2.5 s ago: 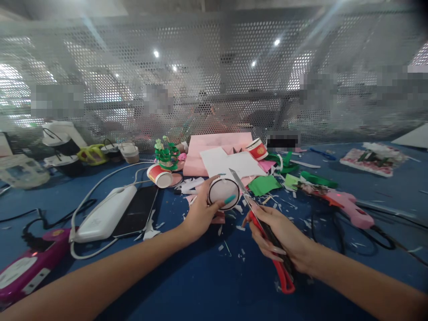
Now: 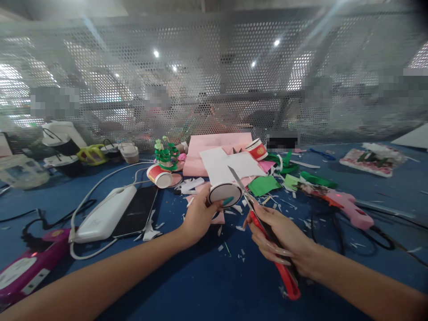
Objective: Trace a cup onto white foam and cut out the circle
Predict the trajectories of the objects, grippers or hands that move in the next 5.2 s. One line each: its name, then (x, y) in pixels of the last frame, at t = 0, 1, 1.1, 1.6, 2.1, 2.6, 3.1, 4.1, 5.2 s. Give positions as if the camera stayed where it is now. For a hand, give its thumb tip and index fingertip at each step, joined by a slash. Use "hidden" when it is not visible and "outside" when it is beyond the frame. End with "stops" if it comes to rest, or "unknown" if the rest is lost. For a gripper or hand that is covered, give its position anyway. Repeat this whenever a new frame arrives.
left hand: (222, 201)/(223, 189) (225, 207)/(227, 190) (225, 207)/(227, 192) (224, 208)/(225, 197) (221, 202)/(223, 187) (225, 206)/(226, 197) (225, 202)/(225, 189) (225, 207)/(228, 203) (219, 205)/(224, 196)

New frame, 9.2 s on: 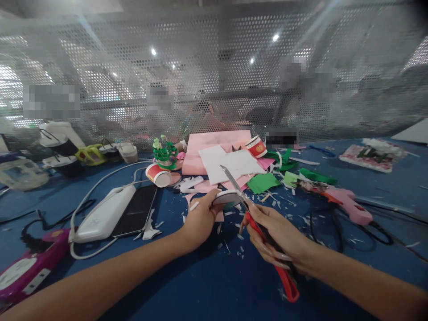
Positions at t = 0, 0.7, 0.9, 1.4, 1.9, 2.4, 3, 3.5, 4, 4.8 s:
left hand: (221, 204)/(226, 201) (223, 204)/(227, 206) (220, 203)/(224, 201) (226, 206)/(226, 205) (221, 198)/(219, 188) (223, 201)/(218, 190) (224, 201)/(221, 190) (223, 203)/(222, 190) (221, 203)/(222, 194) (218, 201)/(218, 189)

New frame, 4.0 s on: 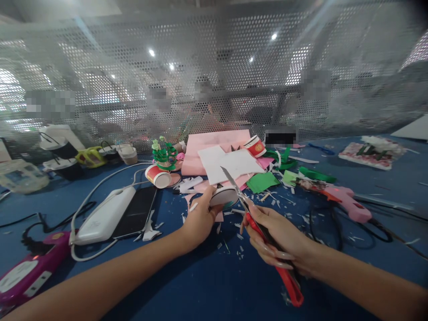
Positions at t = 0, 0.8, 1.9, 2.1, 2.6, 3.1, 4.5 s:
left hand: (220, 203)/(221, 194) (217, 201)/(217, 189) (224, 207)/(222, 194) (221, 202)/(219, 189) (219, 201)/(221, 189) (221, 204)/(224, 200) (220, 205)/(223, 203)

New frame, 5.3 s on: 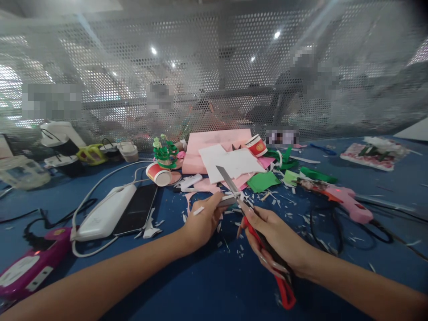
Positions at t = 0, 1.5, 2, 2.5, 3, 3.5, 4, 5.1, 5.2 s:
left hand: (225, 206)/(228, 205) (218, 201)/(221, 197) (218, 204)/(225, 200) (217, 202)/(223, 195) (220, 202)/(222, 196) (217, 200)/(219, 193) (217, 201)/(221, 199) (223, 203)/(223, 192) (224, 205)/(224, 188)
right hand: (243, 208)/(242, 226) (245, 202)/(244, 221) (247, 202)/(245, 224) (244, 204)/(244, 225) (244, 206)/(244, 225) (246, 203)/(246, 223) (243, 205)/(243, 225) (245, 202)/(246, 219) (247, 202)/(247, 218)

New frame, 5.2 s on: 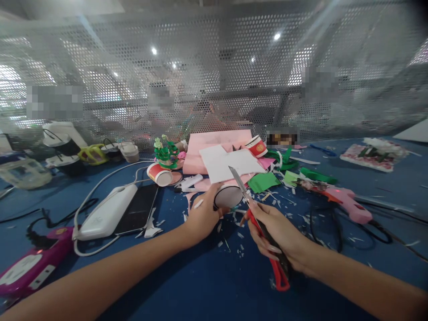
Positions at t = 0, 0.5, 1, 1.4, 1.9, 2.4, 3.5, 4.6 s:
left hand: (224, 205)/(224, 188) (218, 199)/(220, 185) (218, 199)/(221, 185) (220, 203)/(226, 194) (219, 201)/(226, 194) (219, 200)/(223, 190) (218, 200)/(222, 193) (220, 206)/(227, 202)

